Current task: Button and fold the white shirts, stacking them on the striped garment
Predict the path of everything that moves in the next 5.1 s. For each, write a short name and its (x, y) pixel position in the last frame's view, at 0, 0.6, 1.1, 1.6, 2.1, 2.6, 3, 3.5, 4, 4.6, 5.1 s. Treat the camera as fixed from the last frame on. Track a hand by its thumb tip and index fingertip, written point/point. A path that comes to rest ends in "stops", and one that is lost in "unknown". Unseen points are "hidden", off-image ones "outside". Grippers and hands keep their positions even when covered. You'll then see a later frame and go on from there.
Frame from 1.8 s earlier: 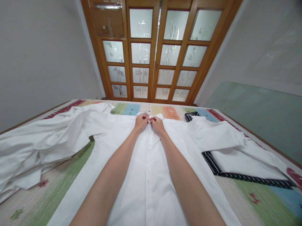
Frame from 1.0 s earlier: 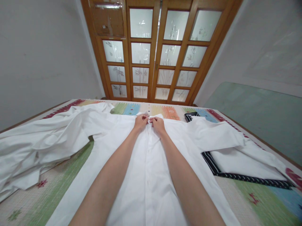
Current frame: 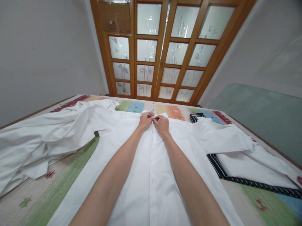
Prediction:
left hand: (153, 118)/(153, 118) (152, 119)/(154, 120) (152, 120)/(154, 120) (152, 120)/(154, 119) (152, 120)/(154, 120) (153, 119)/(153, 120) (152, 118)/(153, 120) (150, 118)/(147, 111) (150, 119)/(151, 120) stops
right hand: (154, 119)/(154, 120) (153, 119)/(153, 121) (154, 120)/(153, 120) (155, 119)/(154, 120) (156, 119)/(154, 120) (156, 119)/(154, 120) (155, 120)/(154, 120) (156, 120)/(155, 120) (158, 121)/(156, 119) (160, 122)/(155, 117) (157, 119)/(155, 119)

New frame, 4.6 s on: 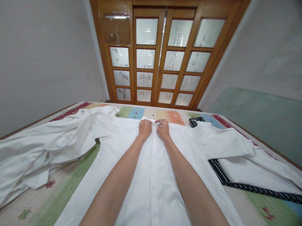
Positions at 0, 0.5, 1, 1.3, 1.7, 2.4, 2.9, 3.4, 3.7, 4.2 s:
left hand: (151, 125)/(152, 124) (151, 125)/(152, 125) (150, 124)/(151, 126) (145, 122)/(146, 120) (146, 125)/(144, 120) (150, 126)/(152, 123) (153, 125)/(154, 123) (152, 121)/(152, 123) (150, 123)/(149, 121) (148, 122)/(147, 118)
right hand: (160, 127)/(155, 123) (157, 125)/(155, 124) (162, 123)/(160, 124) (164, 123)/(165, 120) (162, 125)/(162, 123) (155, 125)/(155, 123) (155, 125)/(154, 123) (156, 124)/(158, 123) (158, 124)/(159, 122) (160, 124)/(161, 121)

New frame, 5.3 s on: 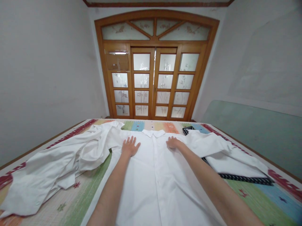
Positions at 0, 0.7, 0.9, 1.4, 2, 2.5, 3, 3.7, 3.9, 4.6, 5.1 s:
left hand: (139, 143)/(135, 138) (139, 143)/(136, 138) (138, 143)/(137, 140) (154, 145)/(154, 145) stops
right hand: (165, 143)/(167, 140) (155, 143)/(156, 143) (155, 144)/(155, 143) (157, 142)/(156, 144) (158, 142)/(156, 145) (158, 142)/(156, 145) (157, 142)/(156, 144) (157, 141)/(155, 144) (156, 141)/(155, 144) (158, 143)/(155, 143) (157, 145)/(156, 142)

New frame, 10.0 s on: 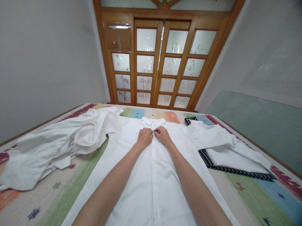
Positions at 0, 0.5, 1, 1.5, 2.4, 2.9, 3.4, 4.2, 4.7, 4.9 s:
left hand: (151, 134)/(153, 134) (150, 135)/(152, 137) (149, 134)/(152, 129) (151, 137)/(153, 138) (155, 137)/(152, 129) (154, 134)/(150, 128) (143, 130)/(142, 126) (134, 130)/(131, 125) stops
right hand: (156, 132)/(153, 133) (158, 131)/(155, 128) (154, 133)/(149, 129) (155, 129)/(151, 126) (157, 124)/(156, 125) (156, 126)/(156, 126) (157, 125)/(157, 125) (157, 130)/(160, 124) (158, 129)/(160, 125) (159, 132)/(161, 127)

